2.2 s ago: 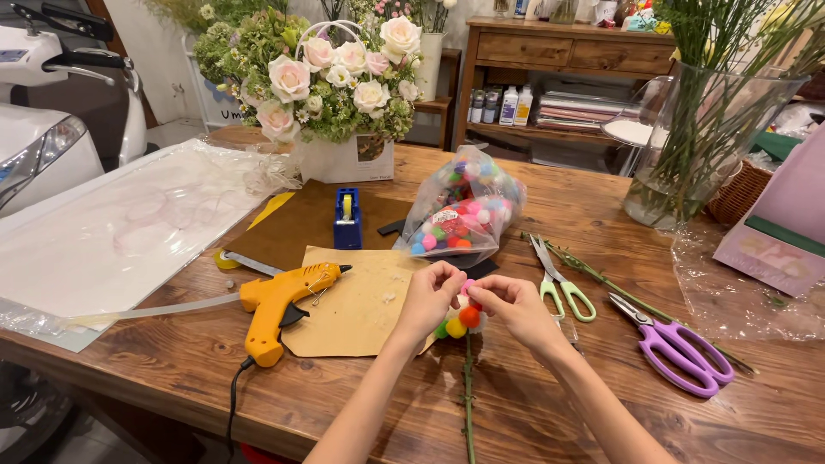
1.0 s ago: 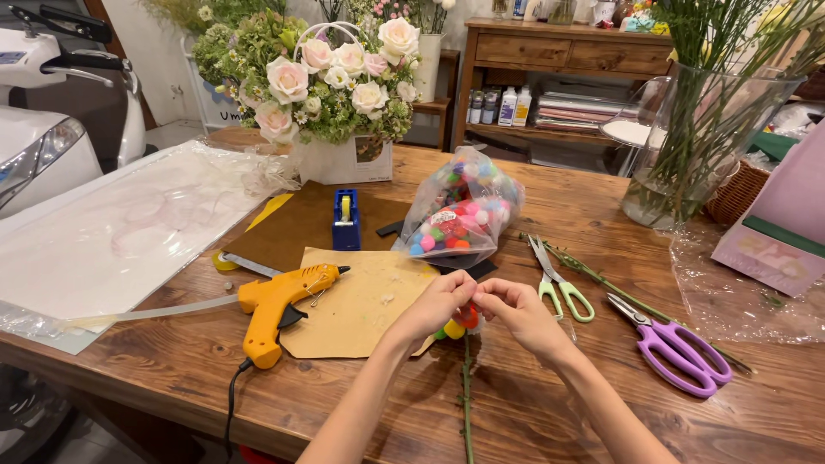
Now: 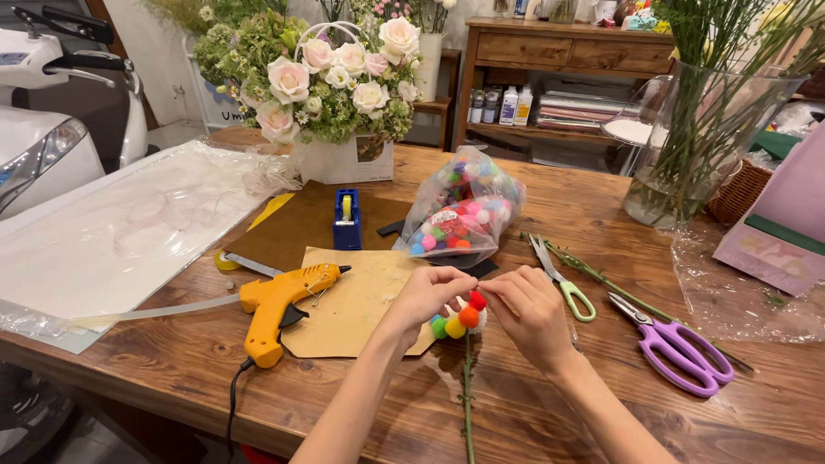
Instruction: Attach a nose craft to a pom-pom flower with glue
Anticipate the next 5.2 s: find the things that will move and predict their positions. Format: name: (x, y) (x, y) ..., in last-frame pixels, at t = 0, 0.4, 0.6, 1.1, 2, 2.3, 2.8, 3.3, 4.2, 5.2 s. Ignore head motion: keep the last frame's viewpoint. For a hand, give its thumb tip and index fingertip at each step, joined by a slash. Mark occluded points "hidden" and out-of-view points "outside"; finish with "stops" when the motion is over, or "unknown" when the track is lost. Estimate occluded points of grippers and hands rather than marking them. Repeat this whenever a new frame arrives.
tiny black nose craft piece: (477, 284) (473, 278) (473, 278) (474, 280) (449, 280) (341, 248) hidden hidden hidden hidden
left hand: (476, 283)/(477, 286) (470, 273)/(472, 271) (475, 273)/(476, 276) (473, 282)/(471, 278) (451, 281)/(448, 279) (340, 254)/(340, 251) (345, 255)/(347, 262) (353, 259)/(352, 256) stops
right hand: (483, 287)/(480, 287) (476, 281)/(470, 280) (472, 283)/(467, 280) (472, 284)/(468, 281) (475, 275)/(465, 273) (434, 270)/(428, 265) (337, 361)/(337, 364) (442, 332)/(431, 329) stops

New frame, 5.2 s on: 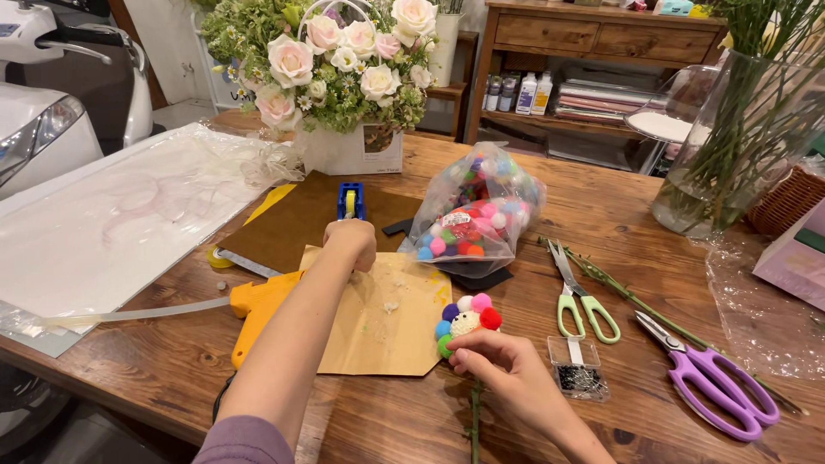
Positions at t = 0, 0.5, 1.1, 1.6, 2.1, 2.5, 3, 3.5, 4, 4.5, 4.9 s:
multicolored pom-pom flower on green stem: (468, 321) (468, 321) (468, 321) (466, 328) (459, 333) (467, 332) (486, 330) stops
tiny black nose craft piece: hidden hidden hidden (410, 256) (431, 283) (450, 307) (482, 320) stops
left hand: (352, 262)/(358, 259) (351, 260)/(357, 259) (350, 259)/(358, 254) (405, 255)/(402, 263) (481, 286)/(479, 281) (450, 309)/(450, 307) (483, 324)/(482, 319) (481, 318)/(478, 323) stops
right hand: (458, 355)/(446, 351) (459, 354)/(447, 352) (489, 326)/(502, 294) (465, 350)/(486, 294) (436, 295)/(435, 276) (485, 307)/(499, 265) (493, 342)/(497, 294) (497, 344)/(496, 316) (497, 344)/(492, 325) (498, 345)/(483, 329) (497, 346)/(486, 331)

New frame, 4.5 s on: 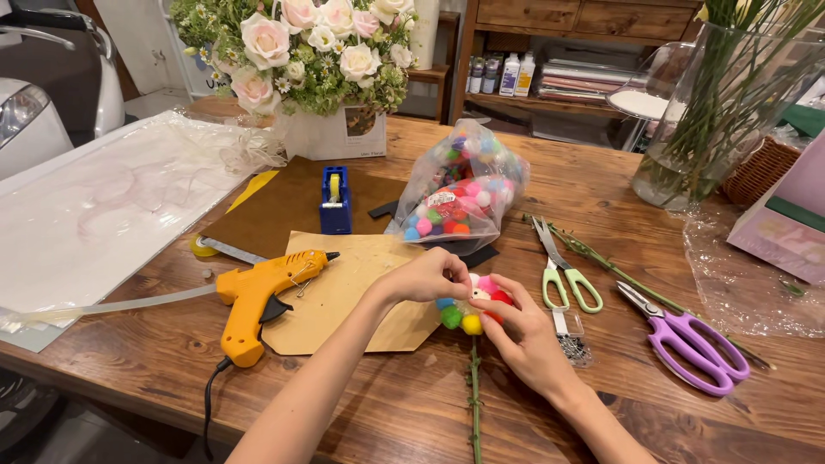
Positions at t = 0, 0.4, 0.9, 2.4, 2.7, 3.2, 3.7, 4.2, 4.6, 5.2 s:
right hand: (484, 318)/(469, 303) (483, 318)/(472, 305) (485, 318)/(470, 304) (484, 318)/(474, 293) (485, 319)/(484, 285) (491, 318)/(473, 293) (490, 318)/(474, 292) (491, 319)/(476, 301) stops

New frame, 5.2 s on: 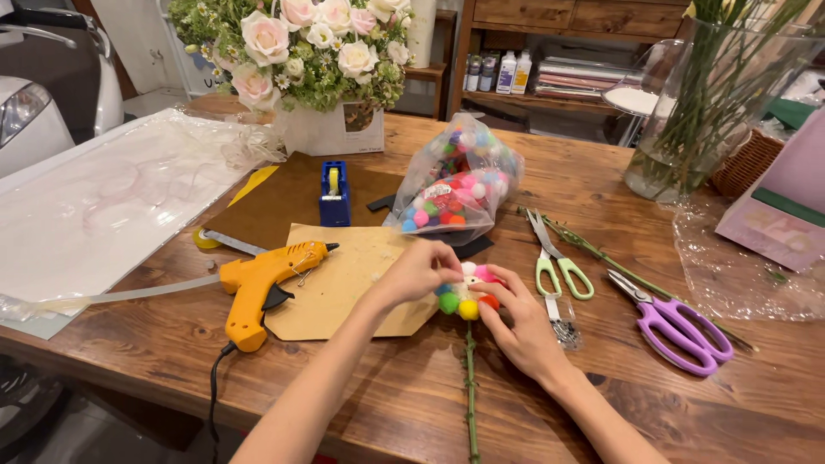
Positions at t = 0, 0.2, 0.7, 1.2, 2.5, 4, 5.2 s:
left hand: (462, 281)/(462, 274) (449, 262)/(446, 259) (335, 188)/(337, 208) (440, 262)/(442, 244) (462, 289)/(456, 289) (464, 283)/(452, 261) (452, 265)/(441, 281)
right hand: (481, 304)/(470, 290) (477, 302)/(468, 289) (473, 313)/(470, 291) (473, 312)/(470, 287) (474, 314)/(467, 287) (472, 319)/(478, 295) (512, 282)/(502, 284)

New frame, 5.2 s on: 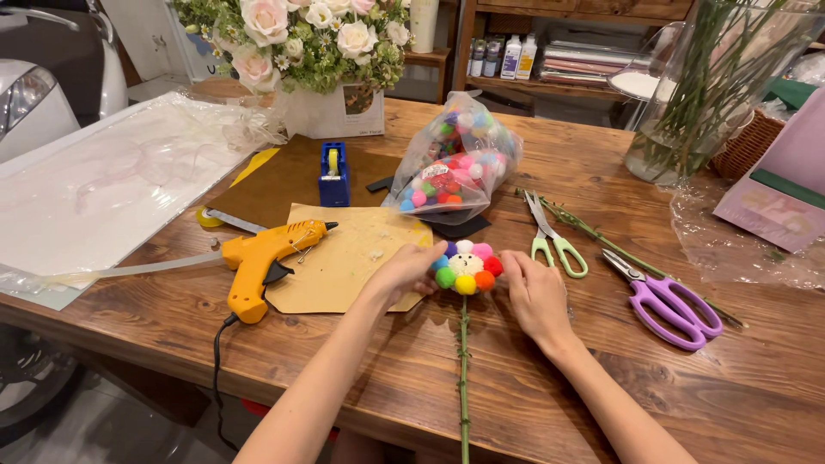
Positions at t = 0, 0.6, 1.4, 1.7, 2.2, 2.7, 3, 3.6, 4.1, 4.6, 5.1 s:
multicolored pom-pom flower on green stem: (465, 268) (493, 212) (494, 221) (495, 224) (499, 224) (478, 237) (477, 239) (481, 241) (483, 240) (487, 243) (522, 224)
left hand: (447, 241)/(438, 258) (472, 200)/(468, 191) (477, 202)/(466, 196) (463, 193)/(463, 193) (399, 226)/(399, 199) (423, 178)/(429, 216) (429, 185)/(434, 219) (478, 231)/(461, 165) (486, 245)/(474, 170) (491, 234)/(479, 177) (488, 289)/(490, 294)
right hand: (504, 255)/(495, 259) (549, 211)/(497, 206) (525, 212)/(491, 205) (524, 217)/(492, 210) (548, 207)/(496, 204) (531, 210)/(481, 206) (526, 204)/(474, 198) (484, 250)/(477, 217) (477, 251)/(478, 224) (525, 214)/(479, 216) (564, 204)/(521, 211)

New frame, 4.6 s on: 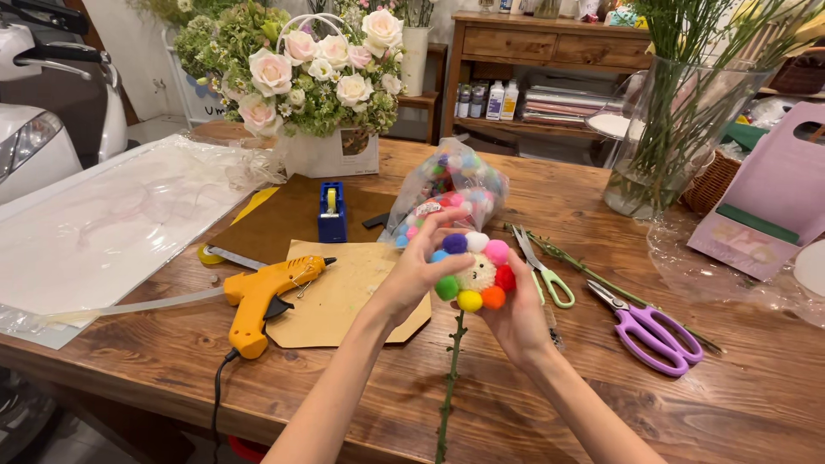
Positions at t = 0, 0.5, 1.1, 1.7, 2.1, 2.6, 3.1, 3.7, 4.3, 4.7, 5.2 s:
multicolored pom-pom flower on green stem: (476, 272) (507, 255) (492, 195) (462, 217) (512, 224) (463, 226) (468, 231) (438, 248) (454, 250) (461, 258) (459, 263)
left hand: (478, 263)/(466, 213) (478, 317)/(480, 322) (505, 258)/(499, 251) (482, 283)/(465, 282) (511, 305)/(501, 302) (484, 284)/(500, 287) (489, 276)/(497, 283) (461, 294)/(471, 303) (451, 303)/(446, 309) (449, 310)/(452, 312) (452, 316)/(451, 315)
right hand: (509, 245)/(468, 248) (544, 236)/(506, 243) (511, 234)/(485, 243) (484, 309)/(465, 311) (499, 317)/(481, 319) (496, 308)/(483, 314) (490, 315)/(478, 301) (469, 319)/(457, 320) (455, 333)/(441, 334) (450, 346)/(441, 347) (450, 351)/(447, 353)

